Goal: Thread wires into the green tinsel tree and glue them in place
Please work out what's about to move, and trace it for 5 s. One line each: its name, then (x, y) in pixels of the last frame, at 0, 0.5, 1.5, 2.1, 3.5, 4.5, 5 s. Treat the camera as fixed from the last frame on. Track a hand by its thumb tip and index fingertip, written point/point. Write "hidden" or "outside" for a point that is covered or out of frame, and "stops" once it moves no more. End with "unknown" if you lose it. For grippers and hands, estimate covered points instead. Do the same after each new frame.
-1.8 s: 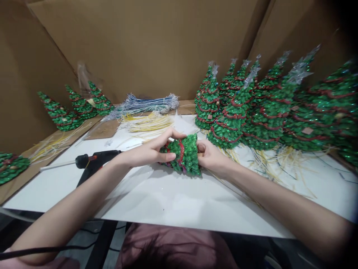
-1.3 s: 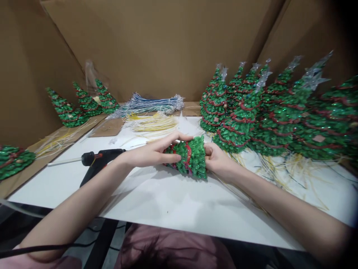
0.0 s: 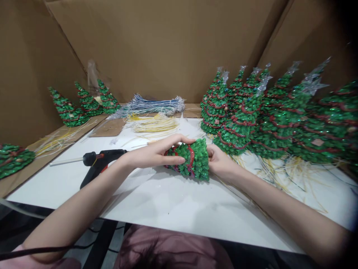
small green Christmas tree with red garland and trailing wires: (191, 158) (191, 159) (192, 159) (191, 159) (185, 158) stops
left hand: (185, 161)/(196, 142) (184, 160)/(196, 142) (185, 161)/(194, 144) (186, 162)/(194, 145) (168, 178)/(177, 158) (167, 180)/(175, 154) (165, 178)/(173, 150)
right hand: (188, 166)/(185, 157) (189, 166)/(186, 159) (208, 154)/(215, 164) (206, 166)/(213, 165) (198, 163)/(199, 165) (197, 158)/(199, 167) (197, 160)/(201, 165)

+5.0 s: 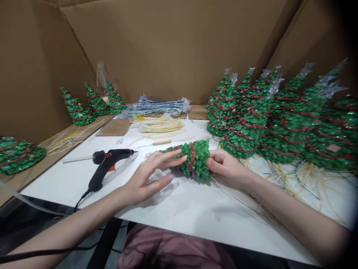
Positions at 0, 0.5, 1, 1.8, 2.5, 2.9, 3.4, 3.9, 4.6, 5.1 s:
left hand: (172, 179)/(180, 151) (173, 179)/(181, 151) (191, 158)/(196, 134) (189, 154)/(202, 141) (188, 151)/(203, 143) (187, 152)/(199, 144) (186, 152)/(197, 145) (186, 152)/(199, 145) (187, 153)/(202, 144) (188, 156)/(200, 142)
right hand: (206, 162)/(208, 167) (205, 162)/(198, 164) (206, 161)/(196, 163) (206, 161)/(199, 164) (208, 161)/(203, 166) (207, 161)/(206, 165) (208, 161)/(208, 166) (207, 161)/(205, 166) (208, 161)/(201, 167) (207, 161)/(201, 167)

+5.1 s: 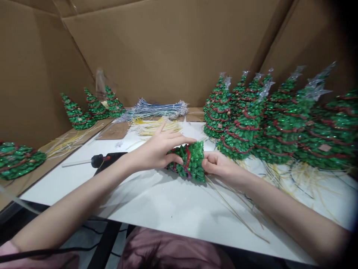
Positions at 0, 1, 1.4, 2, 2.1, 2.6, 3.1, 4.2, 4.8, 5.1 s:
left hand: (184, 158)/(196, 144) (171, 182)/(176, 158) (172, 181)/(176, 156) (168, 171)/(177, 151) (171, 167)/(179, 150) (190, 166)/(192, 144) (190, 167)/(193, 144) (175, 161)/(180, 147) (183, 166)/(190, 143) (180, 160)/(187, 138)
right hand: (201, 163)/(197, 168) (200, 163)/(195, 170) (200, 162)/(199, 169) (195, 163)/(196, 169) (194, 162)/(193, 168) (191, 159)/(194, 171) (191, 159)/(191, 170) (195, 156)/(190, 160) (194, 162)/(187, 162) (194, 162)/(187, 162)

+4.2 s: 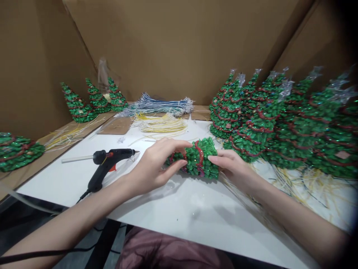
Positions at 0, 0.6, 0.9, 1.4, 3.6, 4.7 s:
left hand: (184, 162)/(191, 148) (191, 168)/(200, 143) (188, 161)/(197, 138) (173, 142)/(174, 142) (187, 154)/(186, 164) (186, 152)/(184, 161)
right hand: (206, 157)/(199, 161) (205, 164)/(195, 164) (205, 164)/(196, 163) (206, 166)/(202, 168) (217, 166)/(206, 173) (215, 168)/(210, 173)

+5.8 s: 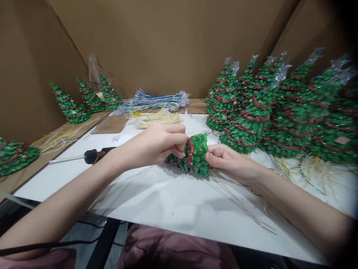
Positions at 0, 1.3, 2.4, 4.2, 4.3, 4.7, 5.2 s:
left hand: (180, 146)/(179, 156) (181, 145)/(180, 156) (179, 149)/(177, 153) (180, 142)/(182, 154) (180, 142)/(181, 154) (182, 142)/(182, 153) (163, 117)/(175, 133)

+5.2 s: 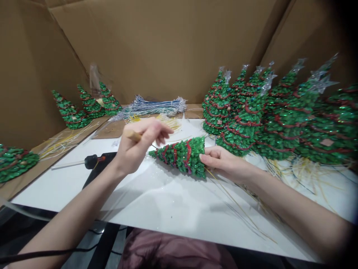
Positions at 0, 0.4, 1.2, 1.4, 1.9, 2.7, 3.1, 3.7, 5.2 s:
wooden-handled awl: (138, 138) (139, 145) (144, 158) (145, 160) (147, 180) (150, 195) (143, 169) (145, 164) (144, 166)
left hand: (161, 124)/(172, 138) (172, 148)/(165, 150) (177, 156)/(172, 156) (177, 157)/(173, 157) (178, 164)/(179, 169) (177, 168)/(181, 177) (176, 161)/(177, 166) stops
right hand: (199, 157)/(206, 167) (199, 159)/(203, 167) (199, 160)/(208, 165) (199, 160)/(207, 166) (191, 155)/(190, 164) (190, 155)/(191, 164) (191, 156)/(190, 164) (191, 156)/(192, 165) (190, 156)/(193, 166)

